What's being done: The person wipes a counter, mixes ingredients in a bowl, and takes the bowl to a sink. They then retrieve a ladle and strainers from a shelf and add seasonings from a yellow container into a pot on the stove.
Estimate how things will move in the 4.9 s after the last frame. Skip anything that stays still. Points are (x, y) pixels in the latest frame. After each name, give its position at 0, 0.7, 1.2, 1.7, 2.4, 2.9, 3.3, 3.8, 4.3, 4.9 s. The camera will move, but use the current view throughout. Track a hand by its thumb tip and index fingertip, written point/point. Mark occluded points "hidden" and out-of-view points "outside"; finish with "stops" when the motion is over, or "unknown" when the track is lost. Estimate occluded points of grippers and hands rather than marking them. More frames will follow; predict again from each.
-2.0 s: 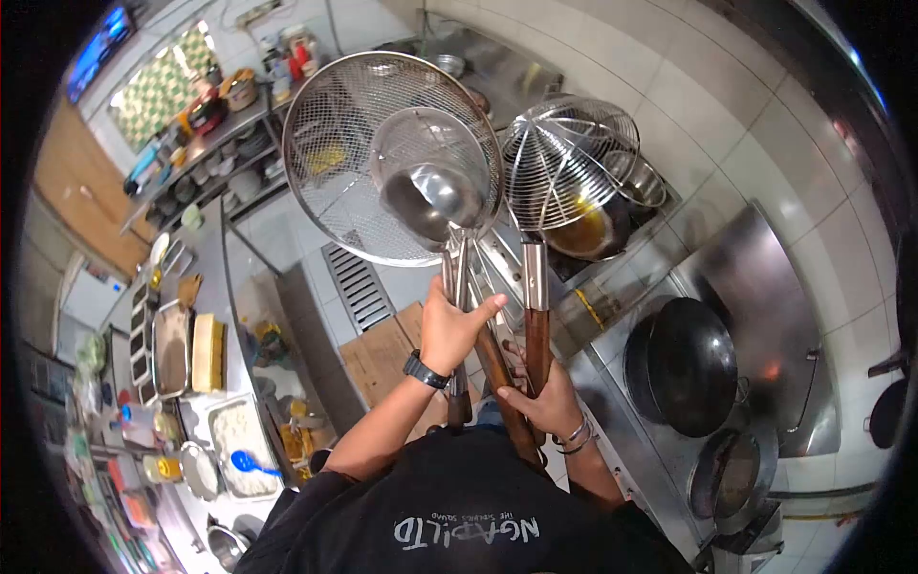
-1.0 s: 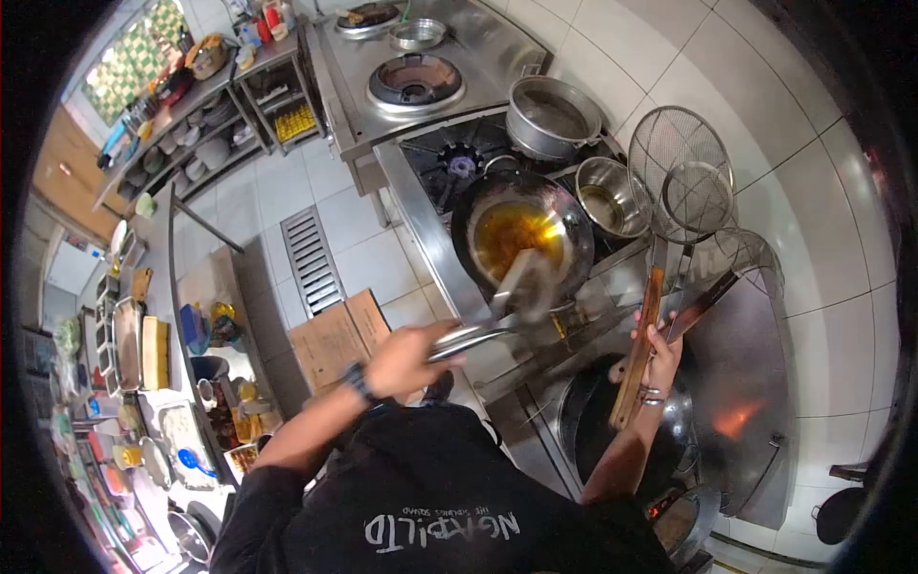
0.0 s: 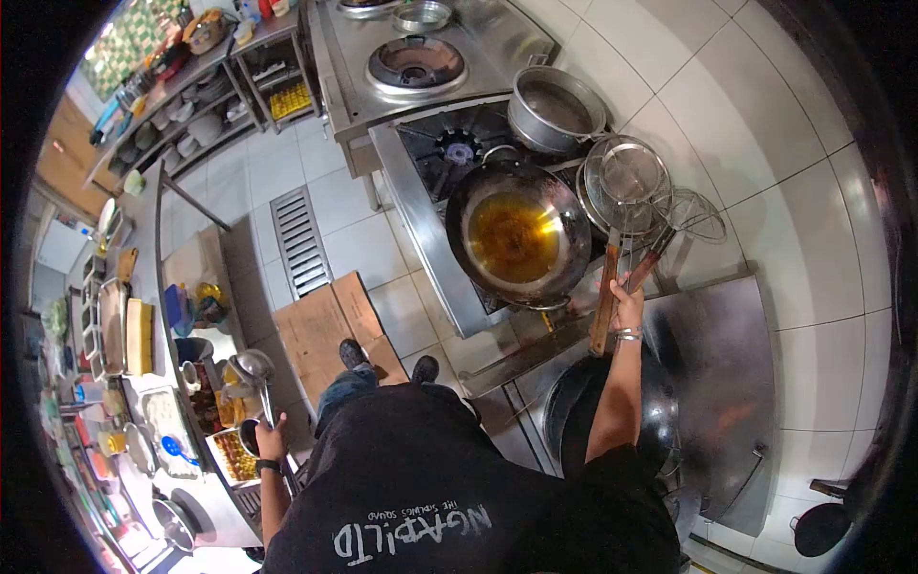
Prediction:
wire spider skimmer with wooden handle: (686, 218) (703, 216) (637, 106) (526, 97) (623, 191) stops
fine mesh skimmer with metal handle: (631, 174) (646, 168) (470, 89) (273, 136) (312, 140) (311, 138) (289, 125) (549, 108) (630, 188) (607, 175)
steel ladle and wok spatula bunch: (267, 402) (256, 342) (376, 259) (303, 248) (301, 254) (302, 254) (322, 252) (306, 289) (236, 316) (204, 256)
left hand: (284, 414)/(282, 415) (283, 354)/(277, 338) (402, 264)/(405, 254) (343, 252)/(341, 277) (332, 263)/(343, 278) (334, 266)/(346, 279) (353, 264)/(357, 274) (351, 282)/(353, 277) (247, 284)/(265, 280) (208, 232)/(226, 231)
right hand: (614, 278)/(627, 271) (633, 286)/(644, 272) (522, 331)/(519, 316) (449, 343)/(446, 329) (615, 267)/(626, 251) (616, 270)/(635, 239) (494, 340)/(488, 298) (580, 277)/(574, 260) (641, 239)/(643, 257) (294, 315)/(295, 261)

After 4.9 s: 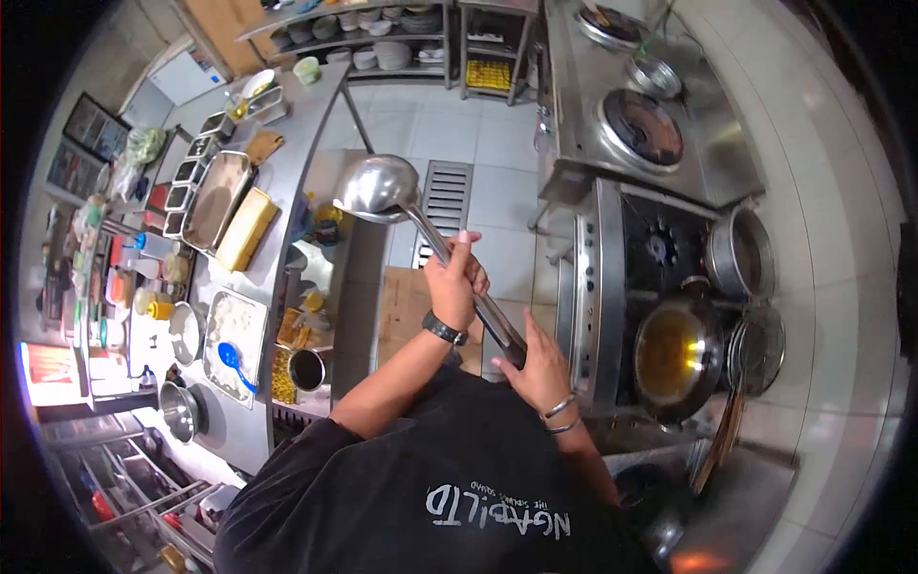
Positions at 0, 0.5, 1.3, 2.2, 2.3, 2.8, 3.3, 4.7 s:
steel ladle and wok spatula bunch: (438, 247) (441, 153) hidden hidden hidden hidden hidden (561, 43)
yellow seasoning box with clear hinged lid: (245, 230) (245, 230) (245, 230) (245, 230) (245, 230) (251, 224) (252, 228) (357, 76)
left hand: (461, 228)/(476, 235) (445, 175)/(441, 171) (386, 315)/(407, 328) (410, 286)/(427, 295) (392, 276)/(399, 291) (254, 247)/(235, 217) (209, 251)/(200, 265) (337, 75)/(335, 75)
right hand: (500, 354)/(530, 306) (478, 287)/(478, 268) (566, 93)/(564, 100) (557, 75)/(563, 84) (558, 75)/(566, 84) (428, 153)/(445, 164) (405, 173)/(422, 183) (475, 89)/(483, 93)

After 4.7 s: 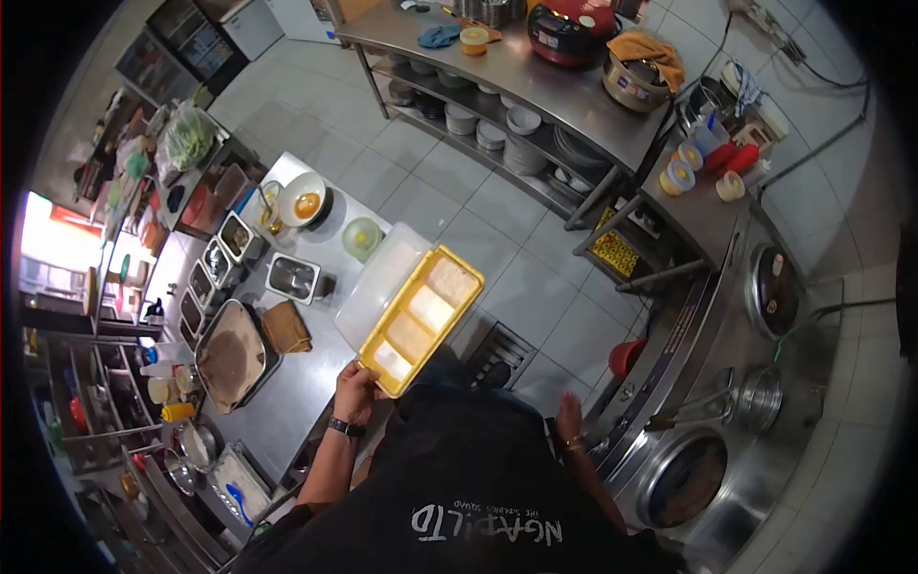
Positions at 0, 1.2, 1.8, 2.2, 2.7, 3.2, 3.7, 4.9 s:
yellow seasoning box with clear hinged lid: (420, 320) (402, 143) (392, 118) (399, 133) (398, 129) (406, 134) (459, 243) (578, 463)
small metal spoon: hidden hidden hidden hidden hidden hidden (403, 116) (563, 532)
left hand: (376, 369)/(376, 358) (401, 158)/(393, 158) (422, 120)/(413, 123) (438, 132)/(428, 142) (438, 127)/(430, 138) (450, 135)/(441, 145) (527, 230)/(528, 236) (606, 430)/(604, 431)
right hand: (564, 391)/(573, 387) (539, 132)/(548, 138) outside outside outside outside (428, 111)/(431, 121) (540, 516)/(550, 530)

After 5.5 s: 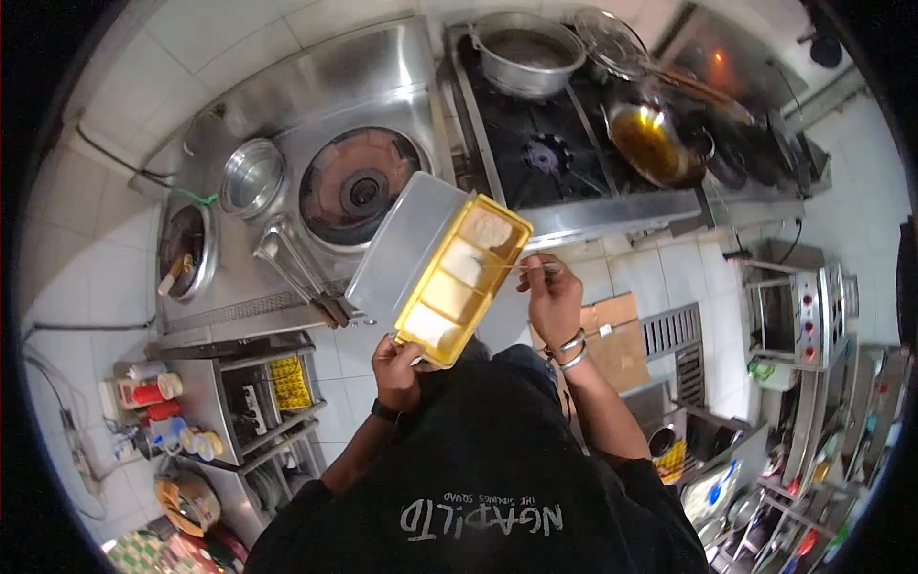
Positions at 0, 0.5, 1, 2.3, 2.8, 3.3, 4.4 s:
yellow seasoning box with clear hinged lid: (462, 280) (492, 133) (514, 56) stops
small metal spoon: (509, 265) (534, 109) (551, 44) (579, 23) (535, 42) (576, 21) (549, 31)
left hand: (419, 342)/(418, 328) (472, 188)/(465, 188) (510, 86)/(500, 89) (508, 78)/(497, 81) (512, 71)/(504, 76) stops
right hand: (530, 259)/(525, 266) (554, 90)/(547, 103) (573, 31)/(565, 40) (589, 3)/(595, 12) (545, 27)/(541, 37) (585, 11)/(592, 11) (575, 21)/(570, 27)

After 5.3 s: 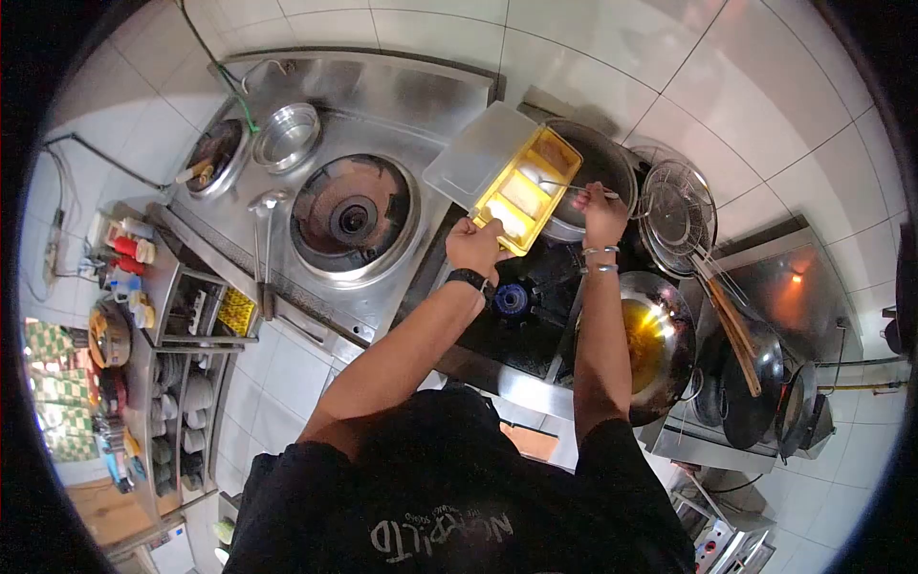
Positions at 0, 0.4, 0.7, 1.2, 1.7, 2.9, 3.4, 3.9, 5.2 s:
small metal spoon: (567, 185) (643, 192) (594, 156) (582, 165) (599, 158) (586, 162) (609, 157) (579, 171) (583, 169)
right hand: (594, 178)/(587, 183) (670, 182)/(672, 190) (615, 166)/(616, 162) (614, 161)/(601, 166) (636, 158)/(622, 165) (622, 164)/(604, 178) (628, 162)/(632, 162) (607, 165)/(597, 170) (615, 172)/(604, 179)

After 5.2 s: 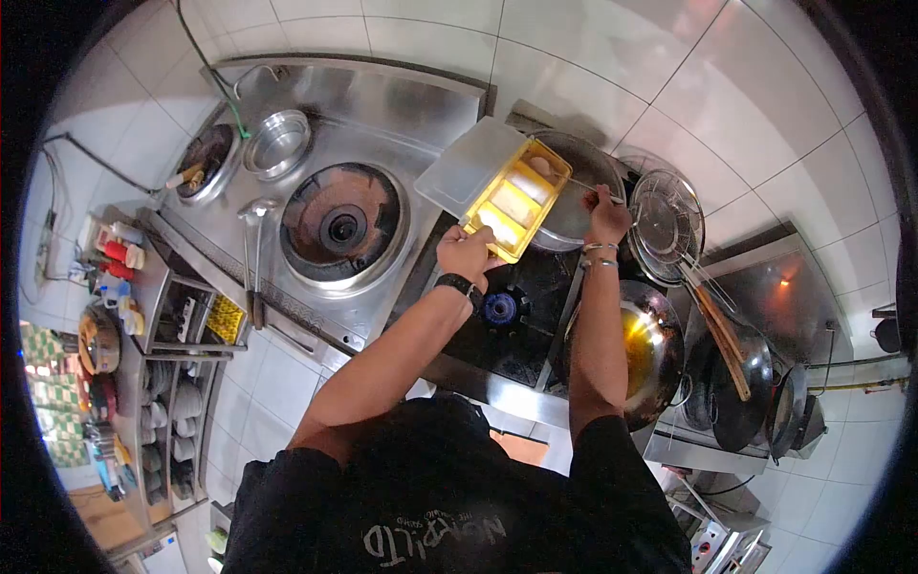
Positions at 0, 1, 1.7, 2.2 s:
yellow seasoning box with clear hinged lid: (518, 199) (515, 188) (519, 182) (523, 181)
small metal spoon: (571, 179) (546, 209) (605, 194) (555, 197)
left hand: (491, 226)/(478, 228) (486, 219)/(470, 222) (497, 210)/(485, 210) (499, 207)/(488, 208)
right hand: (602, 183)/(591, 189) (576, 205)/(570, 208) (637, 195)/(629, 202) (578, 192)/(575, 197)

